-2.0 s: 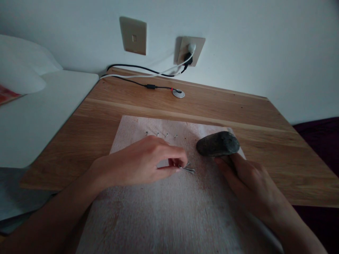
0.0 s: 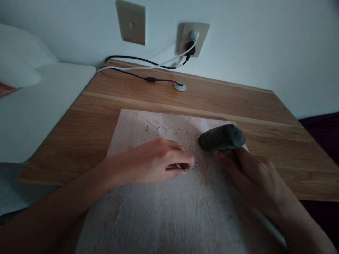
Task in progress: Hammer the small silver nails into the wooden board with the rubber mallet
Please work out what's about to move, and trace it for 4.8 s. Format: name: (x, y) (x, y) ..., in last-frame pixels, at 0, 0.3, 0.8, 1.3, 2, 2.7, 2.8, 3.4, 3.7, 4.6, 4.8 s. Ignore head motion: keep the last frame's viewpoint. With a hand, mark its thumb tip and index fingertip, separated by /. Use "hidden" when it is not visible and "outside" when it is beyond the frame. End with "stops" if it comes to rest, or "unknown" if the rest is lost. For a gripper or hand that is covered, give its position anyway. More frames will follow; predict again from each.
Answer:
black rubber mallet with wooden handle: (222, 138) (222, 138) (219, 156) (216, 178) (230, 163) (230, 163) (230, 163) (230, 164) (230, 163) (224, 123) (215, 117)
small silver nail: (184, 169) (185, 170) (186, 171) (185, 171) (185, 170) (188, 140) (193, 131) (184, 125) (183, 126) (187, 128) (187, 129)
left hand: (184, 170)/(185, 174) (180, 172)/(196, 165) (181, 172)/(204, 147) (182, 170)/(206, 147) (181, 169)/(207, 141) (191, 143)/(194, 145) (194, 132)/(198, 134) (185, 126)/(190, 130) (184, 127)/(189, 131) (183, 129)/(197, 122) (185, 128)/(201, 112)

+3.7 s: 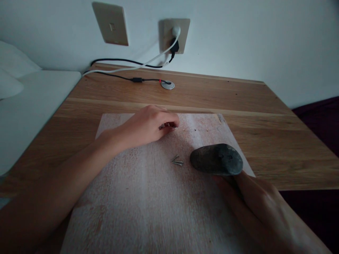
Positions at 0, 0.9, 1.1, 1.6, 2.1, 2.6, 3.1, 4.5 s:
black rubber mallet with wooden handle: (217, 159) (205, 119) (196, 114) (201, 116) (195, 114) (202, 111) (199, 116) (189, 122)
left hand: (170, 126)/(175, 130) (170, 128)/(183, 120) (171, 127)/(186, 109) (170, 127)/(187, 109) (171, 127)/(186, 112) (171, 128)/(187, 111) (171, 128)/(186, 110) (167, 127)/(185, 103)
right hand: (218, 177)/(220, 189) (206, 136)/(219, 149) (194, 130)/(198, 138) (203, 131)/(214, 142) (196, 131)/(205, 142) (199, 128)/(214, 140) (201, 131)/(213, 142) (197, 136)/(198, 142)

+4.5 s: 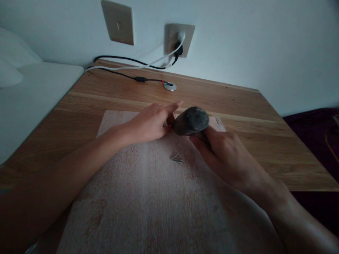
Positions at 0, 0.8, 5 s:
black rubber mallet with wooden handle: (191, 122) (206, 122) (222, 129)
small silver nail: hidden (174, 127) (181, 124)
left hand: (168, 126)/(187, 105) (169, 127)/(185, 103) (184, 128)/(186, 130)
right hand: (198, 136)/(198, 142) (203, 138)/(206, 146) (282, 183)/(278, 177)

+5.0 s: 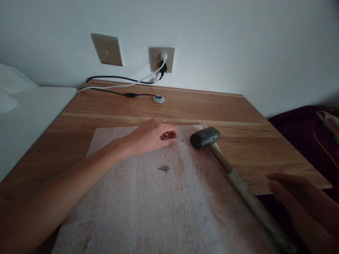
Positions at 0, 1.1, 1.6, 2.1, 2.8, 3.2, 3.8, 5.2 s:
black rubber mallet with wooden handle: (206, 138) (214, 121) (196, 124) (190, 131) (191, 131) (187, 134) (215, 153) (213, 157)
left hand: (172, 139)/(174, 141) (170, 139)/(173, 141) (171, 140)/(179, 129) (170, 140)/(179, 129) (170, 139)/(180, 128) (167, 138)/(178, 130) (164, 155)/(167, 157) (181, 135)/(187, 138)
right hand: (269, 186)/(266, 181) (214, 141)/(210, 143) (201, 144)/(204, 152) (199, 149)/(196, 150) (196, 150)/(194, 152) (195, 152)/(191, 152) (224, 174)/(217, 173) (228, 179)/(217, 166)

